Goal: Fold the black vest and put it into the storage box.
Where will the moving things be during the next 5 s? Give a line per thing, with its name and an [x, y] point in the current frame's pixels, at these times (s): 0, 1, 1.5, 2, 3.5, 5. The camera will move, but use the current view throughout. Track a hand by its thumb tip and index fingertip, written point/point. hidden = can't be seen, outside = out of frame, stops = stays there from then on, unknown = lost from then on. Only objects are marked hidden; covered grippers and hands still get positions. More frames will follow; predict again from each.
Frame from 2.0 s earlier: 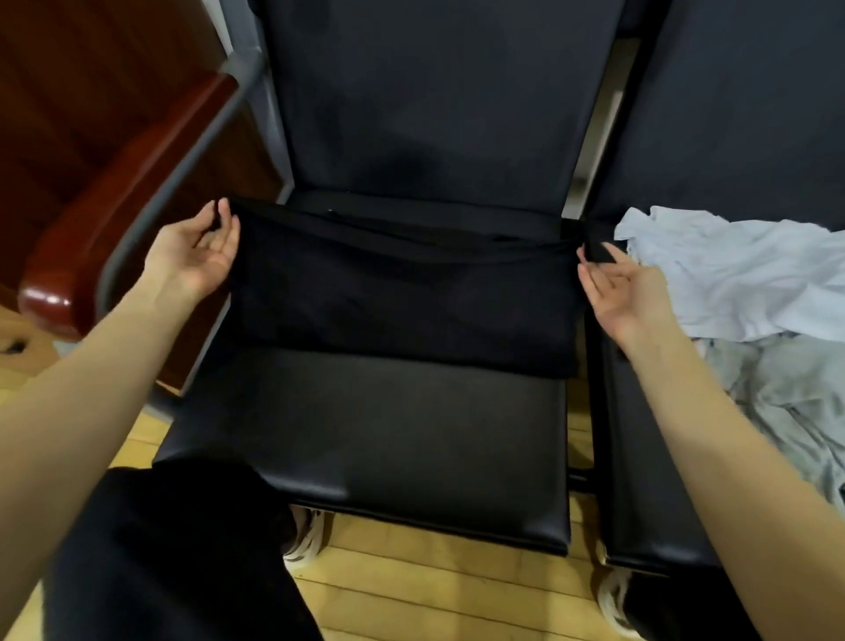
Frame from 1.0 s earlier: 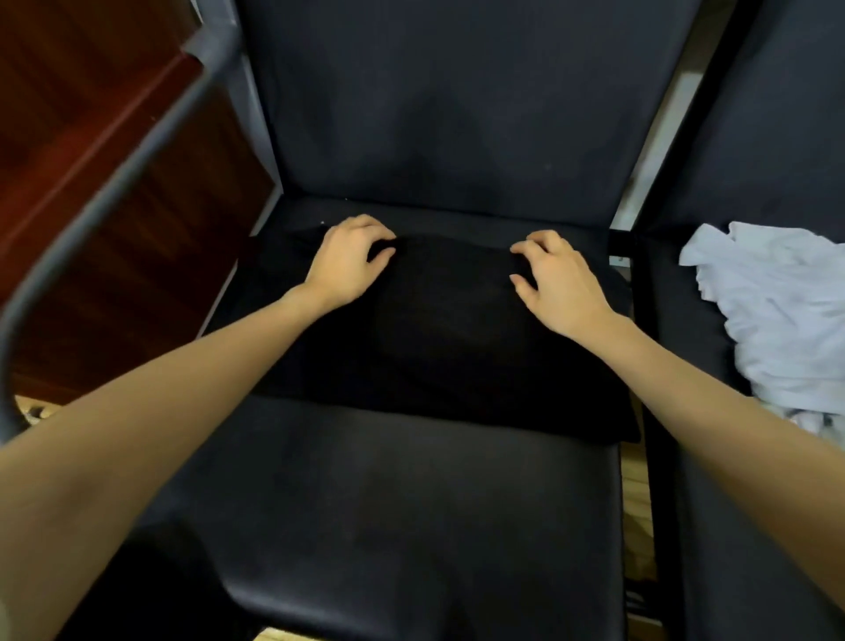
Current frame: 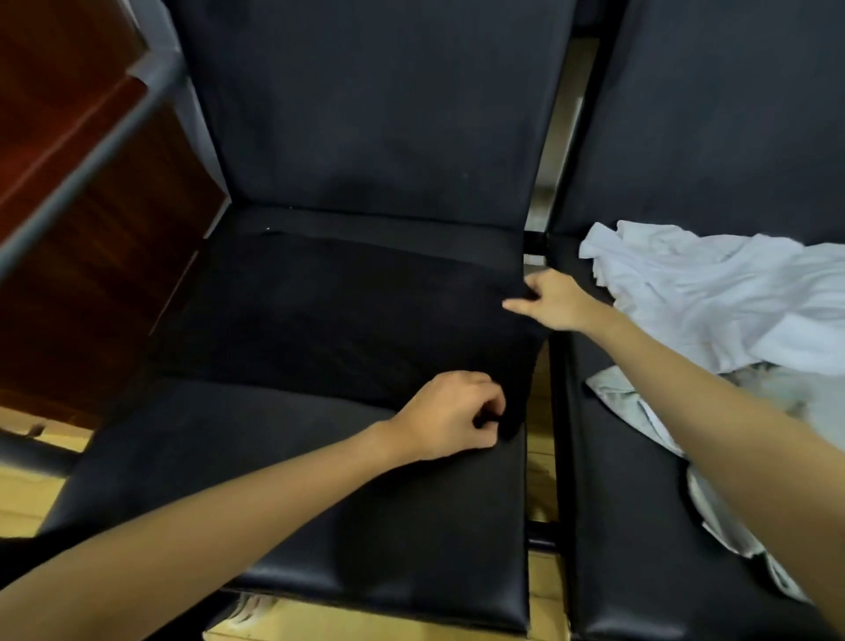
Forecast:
black vest: [363, 324] [341, 505] [351, 430] [341, 431] [341, 445] [366, 536]
left hand: [496, 423]/[498, 413] [290, 610]/[288, 605] [283, 439]/[276, 433] [333, 530]/[343, 492] [255, 397]/[248, 397] [214, 466]/[236, 516]
right hand: [503, 305]/[526, 312] [529, 588]/[513, 540] [460, 409]/[444, 401] [424, 497]/[407, 446] [397, 363]/[421, 353] [491, 452]/[487, 459]

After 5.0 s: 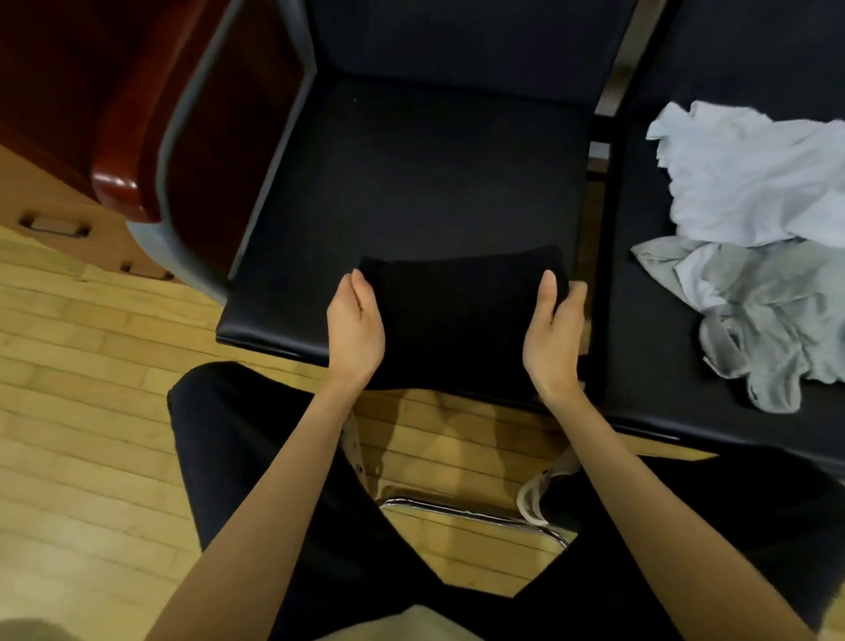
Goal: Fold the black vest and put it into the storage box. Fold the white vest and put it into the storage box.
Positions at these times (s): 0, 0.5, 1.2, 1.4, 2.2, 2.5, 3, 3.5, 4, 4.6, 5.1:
black vest: [459, 324] [408, 253] outside hidden hidden outside outside hidden hidden hidden hidden
left hand: [356, 272]/[374, 303] [250, 127]/[263, 158] unknown
right hand: [551, 279]/[545, 290] [512, 131]/[521, 165] unknown

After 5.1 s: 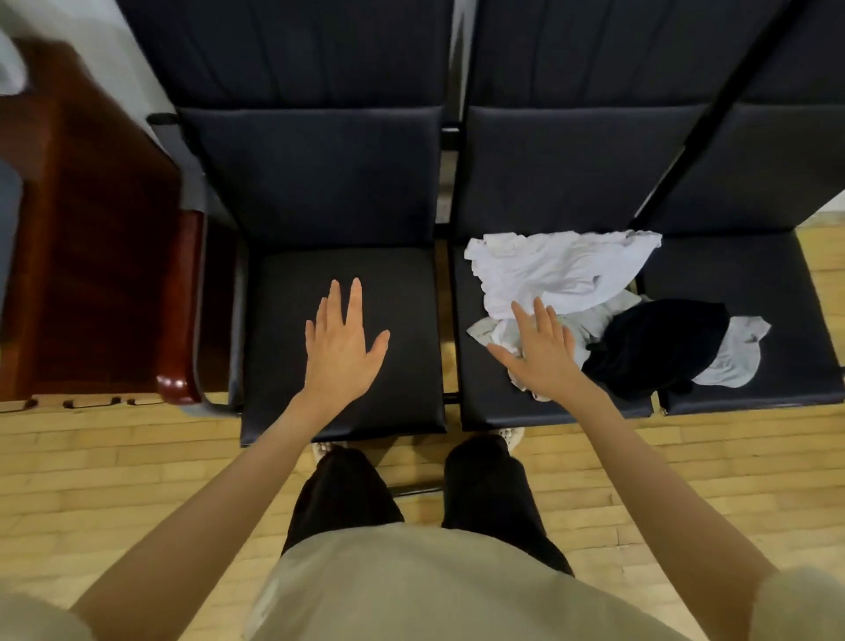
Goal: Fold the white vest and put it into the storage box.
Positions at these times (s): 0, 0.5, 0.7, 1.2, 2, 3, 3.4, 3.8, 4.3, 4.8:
white vest: [554, 275] [554, 275] [554, 275] [551, 284] [441, 375] [415, 358] [396, 349] [431, 338] [451, 331] [380, 365]
left hand: [385, 328]/[352, 279] [489, 320]/[473, 291] [512, 322]/[502, 300] [515, 304]/[515, 304] [425, 357]/[415, 351] [294, 344]/[297, 349] [264, 318]/[269, 332] [317, 273]/[314, 278] [329, 249]/[339, 246] [324, 365]/[330, 363]
right hand: [491, 341]/[516, 299] [541, 325]/[548, 296] [546, 314]/[549, 286] [571, 298]/[572, 297] [505, 324]/[501, 323] [481, 327]/[470, 315] [493, 297]/[484, 305] [527, 312]/[516, 307] [461, 351]/[449, 350] [373, 385]/[364, 386]

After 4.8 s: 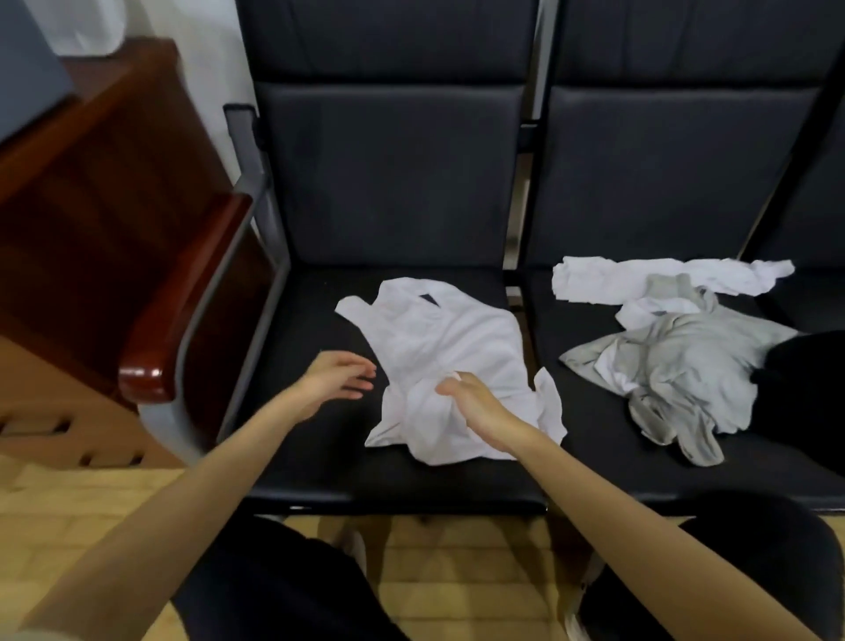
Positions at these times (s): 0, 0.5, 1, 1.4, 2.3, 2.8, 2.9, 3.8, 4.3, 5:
white vest: [449, 363] [456, 369] [458, 374] [457, 379] [459, 380] [448, 336] [444, 317] [432, 470] [421, 424] [417, 404]
left hand: [364, 370]/[373, 370] [405, 435]/[419, 409] [382, 410]/[392, 413] [372, 422]/[379, 425] [303, 393]/[314, 404] [259, 263]/[276, 269] [231, 223]/[249, 230] [259, 536]/[250, 549] [331, 456]/[325, 464] [351, 300]/[334, 292]
right hand: [439, 388]/[425, 389] [417, 431]/[441, 412] [431, 439]/[440, 447] [472, 426]/[473, 435] [541, 424]/[535, 416] [589, 279]/[608, 296] [601, 253]/[612, 268] [551, 570]/[574, 574] [506, 440]/[502, 439] [425, 281]/[428, 267]

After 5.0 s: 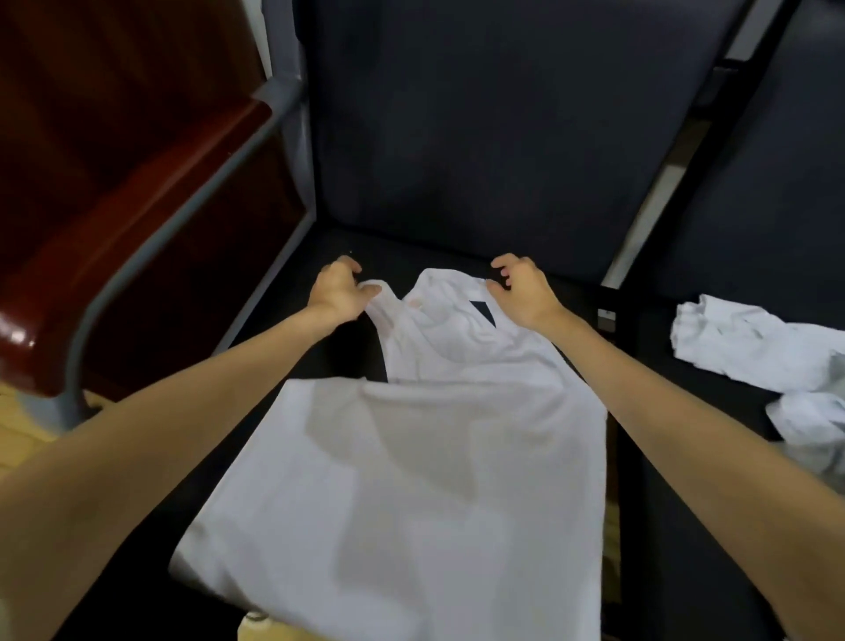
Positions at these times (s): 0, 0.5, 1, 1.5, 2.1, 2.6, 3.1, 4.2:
white vest: [429, 456] [426, 436] [416, 453] [411, 454] [443, 429] [451, 380] [433, 481] [421, 503]
left hand: [375, 287]/[357, 268] [364, 276]/[363, 269] [343, 322]/[348, 317] [338, 284]/[341, 272] [356, 143]/[368, 142] [428, 134]/[431, 130] [397, 297]/[399, 297] [348, 366]/[357, 365]
right hand: [486, 284]/[495, 263] [486, 258]/[489, 266] [462, 342]/[464, 328] [451, 347]/[469, 331] [580, 186]/[560, 162] [579, 187]/[570, 172] [569, 305]/[557, 307] [577, 404]/[568, 383]

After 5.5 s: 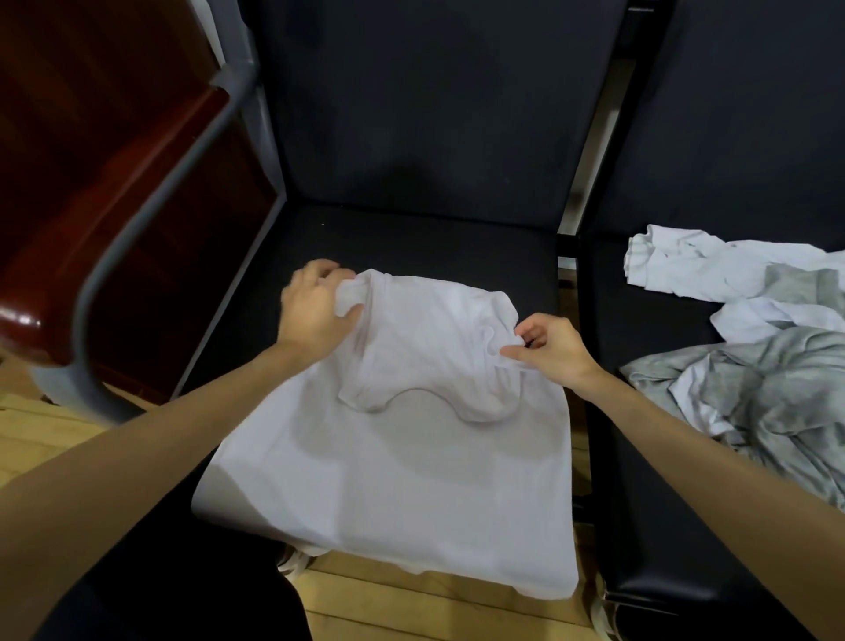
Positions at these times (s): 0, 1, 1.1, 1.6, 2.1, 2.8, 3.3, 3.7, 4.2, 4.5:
white vest: [409, 430] [400, 434] [402, 430] [413, 432] [400, 413] [397, 386] [403, 377] [404, 355] [402, 341] [400, 358]
left hand: [359, 303]/[351, 275] [312, 289]/[290, 268] [306, 288]/[273, 284] [328, 288]/[310, 272] [286, 247]/[277, 247] [454, 300]/[442, 284] [422, 244]/[430, 246] [403, 161]/[417, 158] [387, 145]/[403, 140] [418, 220]/[429, 220]
right hand: [499, 351]/[511, 336] [484, 360]/[493, 358] [518, 313]/[528, 323] [564, 327]/[570, 328] [555, 289]/[550, 286] [515, 246]/[501, 241] [529, 240]/[535, 245] [494, 251]/[493, 222] [467, 232]/[480, 238] [476, 240]/[462, 229]

